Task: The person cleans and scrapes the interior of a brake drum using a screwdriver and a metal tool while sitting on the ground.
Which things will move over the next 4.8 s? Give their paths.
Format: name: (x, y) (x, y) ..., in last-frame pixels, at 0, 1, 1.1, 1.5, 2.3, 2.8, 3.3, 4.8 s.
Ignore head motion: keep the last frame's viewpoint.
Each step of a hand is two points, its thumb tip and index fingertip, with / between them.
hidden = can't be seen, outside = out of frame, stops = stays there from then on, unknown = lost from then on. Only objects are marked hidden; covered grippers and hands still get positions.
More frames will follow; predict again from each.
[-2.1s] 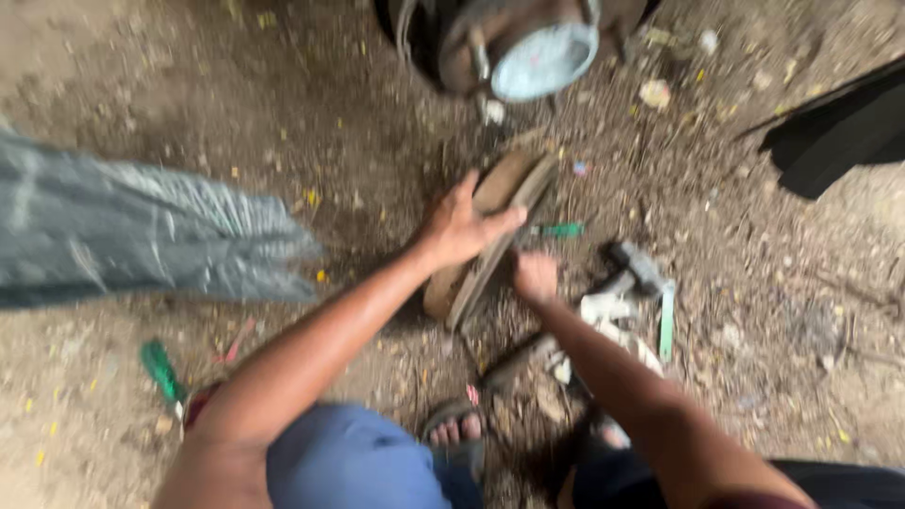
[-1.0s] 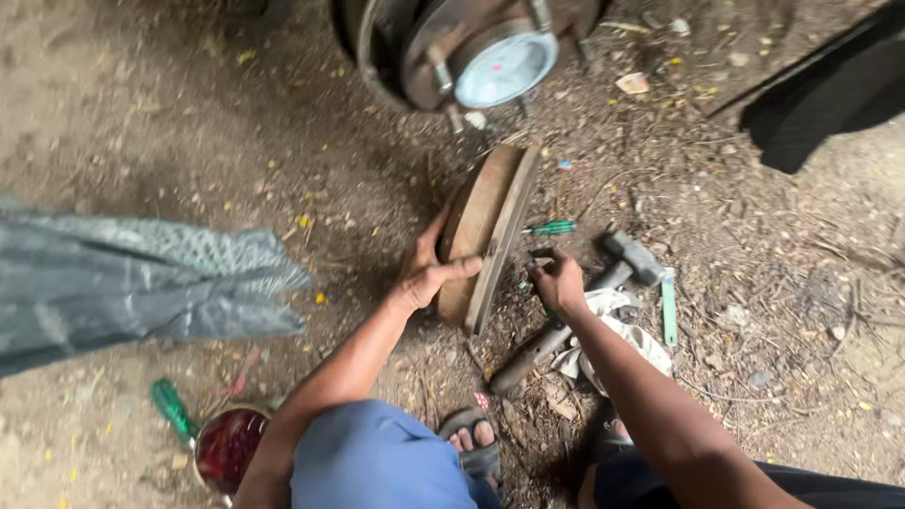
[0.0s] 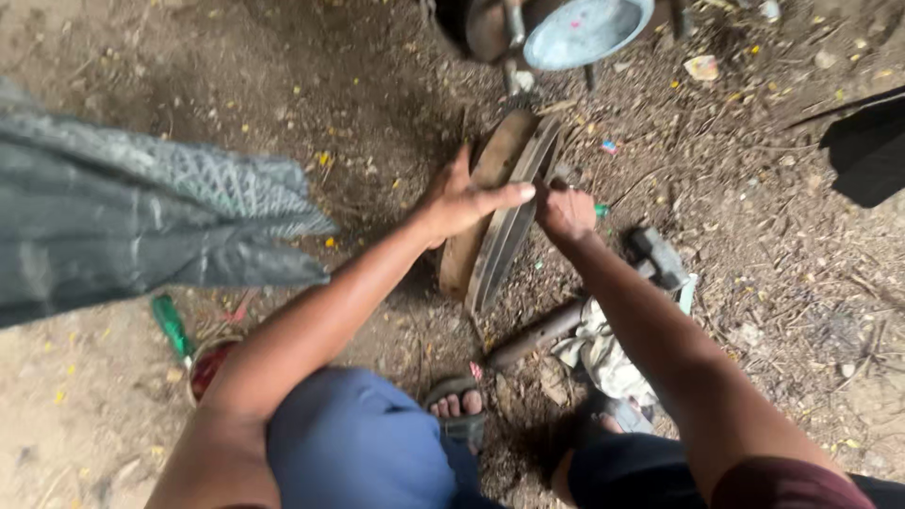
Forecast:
rusty brake drum: (498, 211) (494, 220) (490, 222) (487, 236) (499, 215) stops
small dark scraping piece: (554, 187) (561, 165) (560, 203) (553, 206) (530, 228) (527, 252) (523, 233) (520, 250)
left hand: (525, 194)/(459, 147) (517, 211)/(451, 168) (517, 203)/(449, 155) (518, 210)/(451, 163) (524, 207)/(454, 157) (523, 205)/(457, 151) stops
right hand: (540, 220)/(544, 219) (565, 199)/(544, 177) (563, 215)/(543, 197) (558, 210)/(549, 201) (537, 234)/(524, 224) (525, 254)/(510, 242) (513, 238)/(522, 244) (530, 255)/(512, 244)

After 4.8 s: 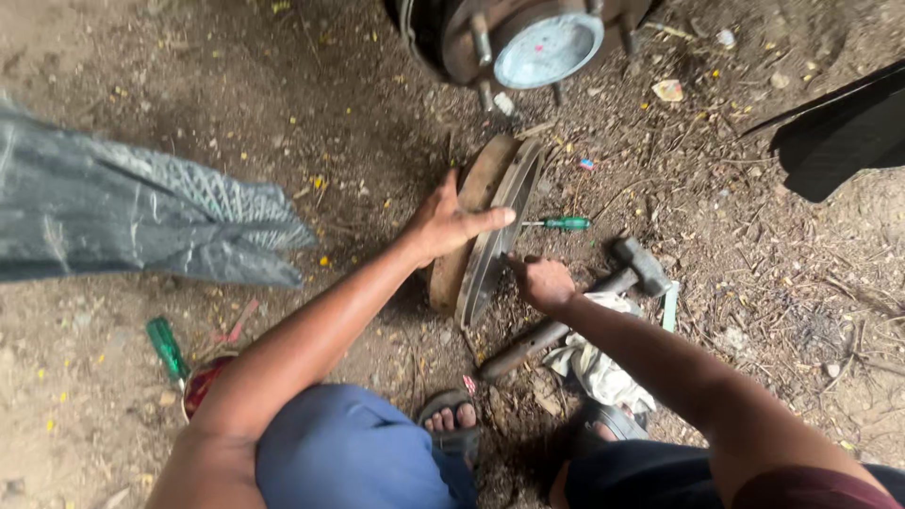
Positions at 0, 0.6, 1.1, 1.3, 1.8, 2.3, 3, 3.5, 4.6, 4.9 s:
small dark scraping piece: (512, 263) (523, 220) (524, 238) (540, 194) (526, 244) (537, 201) (518, 259) (531, 209) (509, 258) (506, 267)
right hand: (521, 267)/(504, 258) (526, 238)/(535, 239) (531, 252)/(526, 243) (535, 227)/(540, 227) (533, 262)/(536, 258) (537, 221)/(544, 224) (523, 259)/(503, 254) (524, 242)/(529, 248) (498, 276)/(503, 272) (501, 280)/(500, 281)

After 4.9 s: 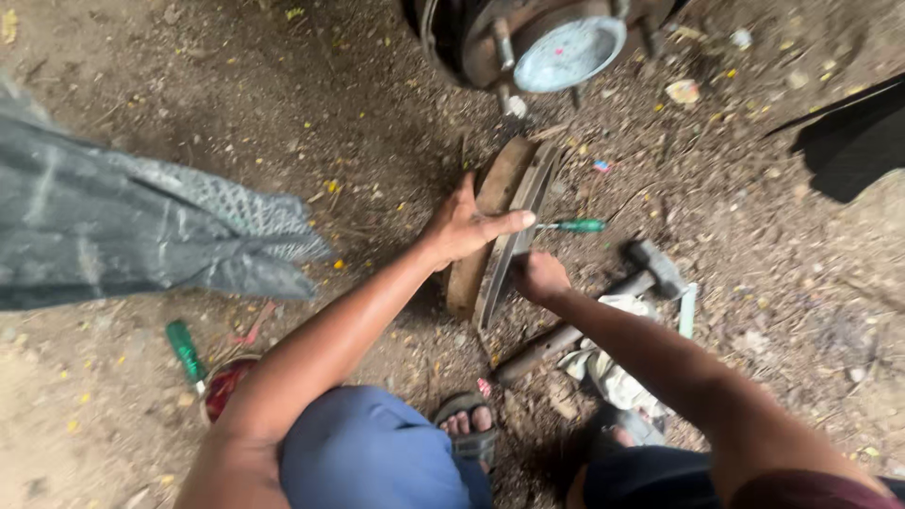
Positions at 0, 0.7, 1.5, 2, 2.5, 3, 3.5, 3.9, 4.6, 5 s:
rusty brake drum: (501, 232) (507, 225) (510, 234) (511, 240) (517, 211) (511, 232) stops
small dark scraping piece: (519, 263) (542, 258) (543, 230) (550, 244) (560, 224) (570, 214) (547, 222) (530, 265) (521, 278) (538, 263)
left hand: (525, 221)/(462, 170) (510, 244)/(479, 172) (536, 201)/(472, 162) (539, 203)/(474, 165) (547, 176)/(480, 142) (544, 187)/(480, 156) (544, 182)/(480, 150) (549, 186)/(487, 150) (543, 190)/(481, 154) (540, 194)/(481, 157)
right hand: (514, 277)/(513, 278) (506, 259)/(505, 249) (543, 241)/(540, 234) (543, 228)/(539, 216) (562, 240)/(574, 252) (558, 242)/(574, 240) (544, 235)/(553, 238) (528, 253)/(535, 252) (520, 275)/(523, 276) (531, 269)/(530, 268)

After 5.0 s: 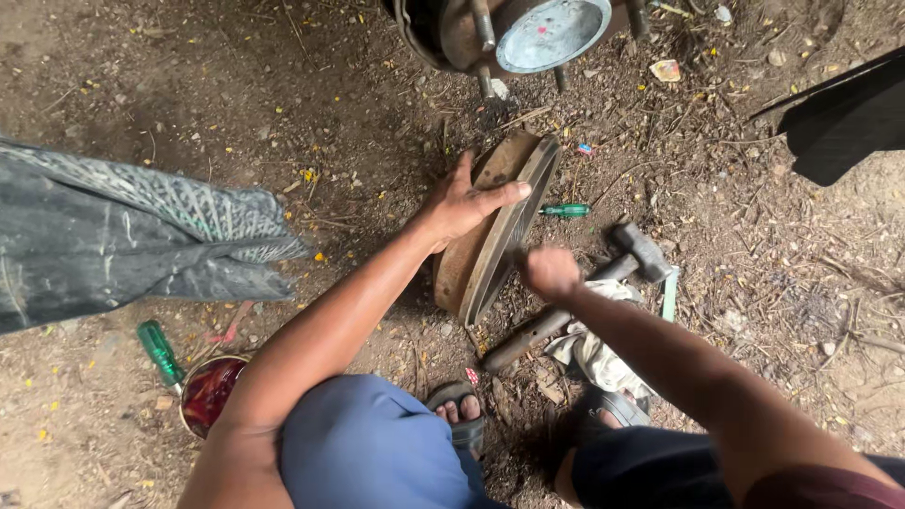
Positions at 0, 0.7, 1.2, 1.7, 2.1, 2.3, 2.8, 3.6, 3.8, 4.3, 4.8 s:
rusty brake drum: (495, 226) (496, 224) (501, 220) (496, 220) (499, 216) (491, 231) (494, 223) (500, 223) (502, 217) (504, 212) (501, 209)
small dark scraping piece: (522, 259) (529, 233) (546, 221) (559, 193) (568, 171) (550, 211) (552, 231) (534, 222) (518, 252) (525, 234) (518, 268)
left hand: (520, 195)/(460, 153) (522, 189)/(464, 149) (526, 187)/(464, 146) (528, 184)/(465, 145) (525, 181)/(463, 149) (528, 186)/(461, 148) (529, 182)/(465, 149) (527, 182)/(462, 153) (534, 179)/(471, 138) (534, 176)/(469, 137) (531, 174)/(460, 134)
right hand: (515, 265)/(514, 264) (521, 241)/(544, 258) (542, 215)/(555, 233) (562, 203)/(547, 185) (563, 183)/(551, 163) (552, 209)/(545, 195) (542, 233)/(542, 223) (521, 231)/(521, 228) (519, 247)/(528, 233) (512, 248)/(515, 244) (508, 277)/(515, 266)

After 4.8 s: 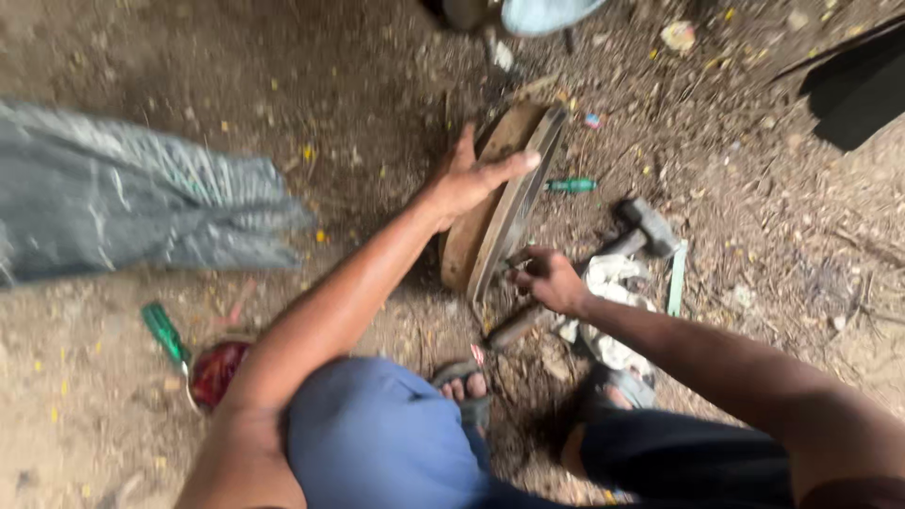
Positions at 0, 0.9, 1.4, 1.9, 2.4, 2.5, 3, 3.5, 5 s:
rusty brake drum: (502, 199) (478, 202) (512, 188) (504, 179) (507, 186) (511, 190) stops
small dark scraping piece: (519, 260) (546, 180) (551, 222) (530, 215) (535, 207) (533, 215) (522, 253) hidden (519, 247)
left hand: (533, 163)/(460, 124) (511, 169)/(454, 132) (511, 235)/(475, 154) (529, 167)/(457, 129) (527, 206)/(472, 141) (519, 207)/(494, 152) (526, 208)/(493, 136) (520, 213)/(493, 148) (525, 206)/(469, 136)
right hand: (508, 269)/(515, 258) (520, 174)/(514, 194) (542, 230)/(544, 234) (529, 222)/(517, 201) (537, 213)/(547, 223) (528, 215)/(535, 218) (518, 253)/(520, 253) (518, 242)/(528, 244) (523, 244)/(533, 248)

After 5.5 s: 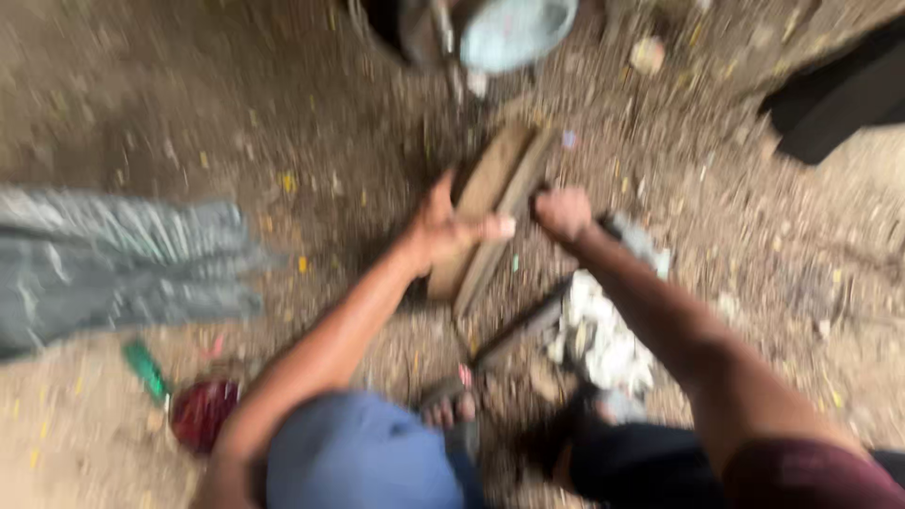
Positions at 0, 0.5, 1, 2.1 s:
small dark scraping piece: (540, 197) (540, 221) (531, 224) (530, 226)
left hand: (503, 239)/(454, 176) (514, 215)/(479, 144) (506, 219)/(470, 155) (518, 222)/(457, 161)
right hand: (540, 215)/(549, 222) (546, 227)/(537, 217) (533, 234)/(527, 225) (535, 235)/(542, 234)

